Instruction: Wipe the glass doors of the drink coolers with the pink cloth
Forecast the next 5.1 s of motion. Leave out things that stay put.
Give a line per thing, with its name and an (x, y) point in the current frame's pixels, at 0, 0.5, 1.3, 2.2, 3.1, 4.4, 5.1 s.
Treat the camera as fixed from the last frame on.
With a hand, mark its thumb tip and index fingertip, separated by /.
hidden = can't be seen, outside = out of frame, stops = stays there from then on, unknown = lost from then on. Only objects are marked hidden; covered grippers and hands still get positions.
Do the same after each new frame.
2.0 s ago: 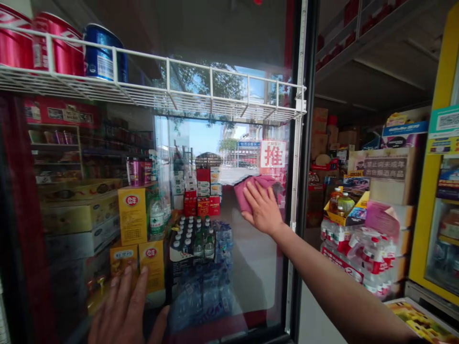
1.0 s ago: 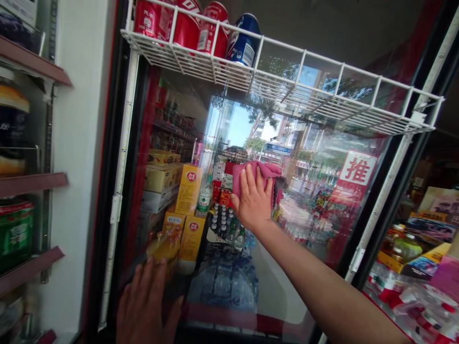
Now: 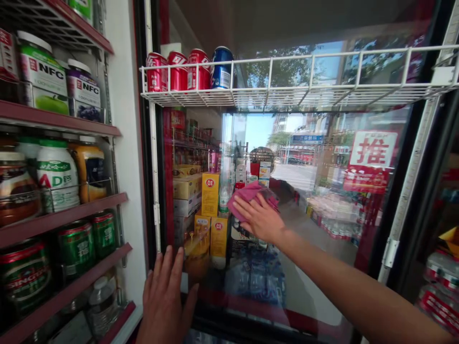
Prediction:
pink cloth: (251, 200) (292, 197) (217, 176) (188, 213) (273, 234) (240, 239) (265, 245)
left hand: (188, 281)/(180, 252) (190, 277)/(181, 250) (178, 280)/(168, 253) (160, 308)/(148, 277) (200, 257)/(182, 238) (199, 274)/(185, 255) unknown
right hand: (242, 223)/(231, 203) (280, 216)/(271, 199) (208, 196)/(197, 175) (182, 235)/(170, 220) (266, 254)/(251, 243) (233, 263)/(221, 247) (258, 266)/(247, 251)

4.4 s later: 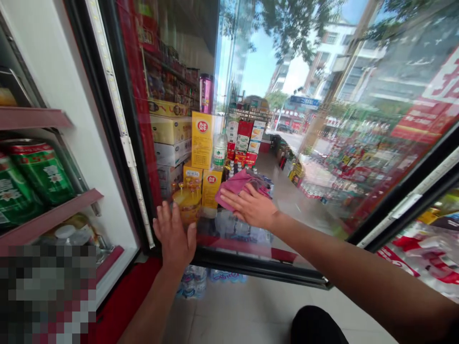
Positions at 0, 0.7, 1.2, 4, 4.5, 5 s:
pink cloth: (242, 189) (269, 196) (198, 181) (383, 168) (353, 153) (287, 141)
right hand: (233, 212)/(219, 196) (259, 215)/(249, 201) (192, 204)/(172, 188) (348, 173)/(372, 152) (321, 162)/(343, 139) (269, 159)/(272, 133)

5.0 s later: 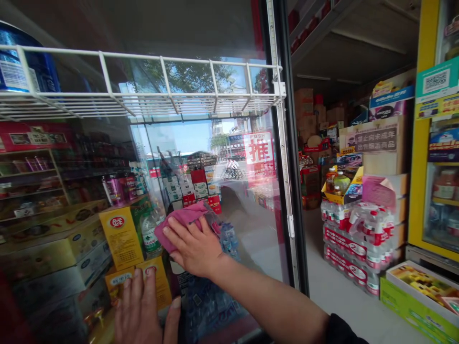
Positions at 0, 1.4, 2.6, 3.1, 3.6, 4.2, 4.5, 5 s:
pink cloth: (185, 225) (172, 206) (262, 169) (220, 169) (165, 175) (75, 195) (19, 214) outside
left hand: (171, 298)/(150, 270) (168, 250)/(149, 221) (185, 232)/(170, 205) (167, 243)/(148, 217) (136, 255)/(112, 231) (81, 289)/(45, 264) (30, 338)/outside outside
right hand: (170, 254)/(164, 229) (159, 237)/(150, 215) (243, 183)/(252, 157) (205, 187)/(209, 158) (145, 202)/(145, 166) (50, 236)/(28, 196) outside outside

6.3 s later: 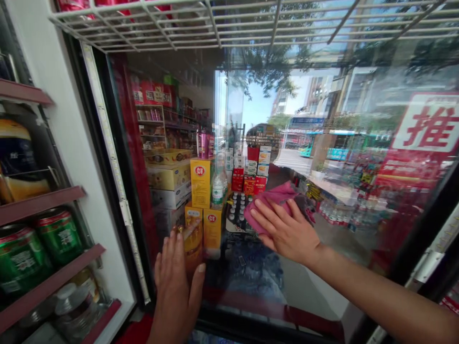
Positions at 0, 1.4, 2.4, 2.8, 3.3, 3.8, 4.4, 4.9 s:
pink cloth: (277, 207) (192, 203) (353, 239) (378, 233) (358, 211) (296, 213) (255, 276) outside
left hand: (197, 264)/(179, 237) (198, 258)/(177, 228) (288, 255)/(281, 220) (276, 267)/(270, 233) (260, 273)/(252, 241) (247, 293)/(238, 258) outside unknown
right hand: (260, 231)/(249, 210) (192, 222)/(171, 211) (327, 255)/(330, 230) (333, 235)/(358, 214) (312, 214)/(352, 197) (273, 226)/(277, 204) (265, 270)/(255, 259) (308, 334)/(305, 325)

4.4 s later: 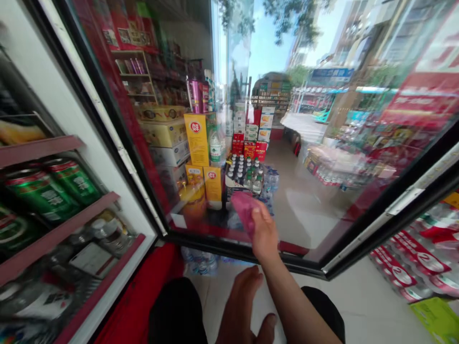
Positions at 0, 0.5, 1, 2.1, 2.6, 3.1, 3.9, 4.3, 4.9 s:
pink cloth: (245, 210) (274, 257) (305, 277) (231, 327) (119, 141) (181, 127) (176, 94) (232, 116) (162, 108)
left hand: (267, 319)/(260, 279) outside unknown
right hand: (254, 205)/(247, 199) (285, 251)/(284, 246) (318, 272)/(318, 270) (249, 328)/(239, 293) (228, 233)/(225, 222) (226, 244)/(220, 235) (243, 148)/(233, 118) (246, 161)/(238, 132) (182, 135)/(168, 114)

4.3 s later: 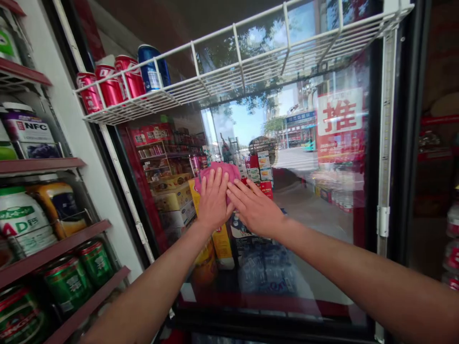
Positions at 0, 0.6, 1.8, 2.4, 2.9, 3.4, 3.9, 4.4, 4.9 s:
pink cloth: (218, 182) (171, 187) (284, 168) (208, 176) (200, 178) (241, 170) (284, 161) (324, 150) (342, 149)
left hand: (234, 198)/(228, 174) (186, 206)/(169, 180) (281, 190)/(280, 163) (205, 196)/(199, 171) (201, 201)/(192, 174) (239, 189)/(235, 161) (282, 182)/(279, 152) (319, 172)/(320, 140) (338, 171)/(346, 138)
right hand: (235, 213)/(224, 192) (185, 203)/(175, 190) (297, 189)/(285, 167) (209, 195)/(203, 174) (210, 195)/(196, 177) (247, 189)/(236, 167) (287, 184)/(279, 157) (320, 177)/(317, 146) (337, 176)/(340, 145)

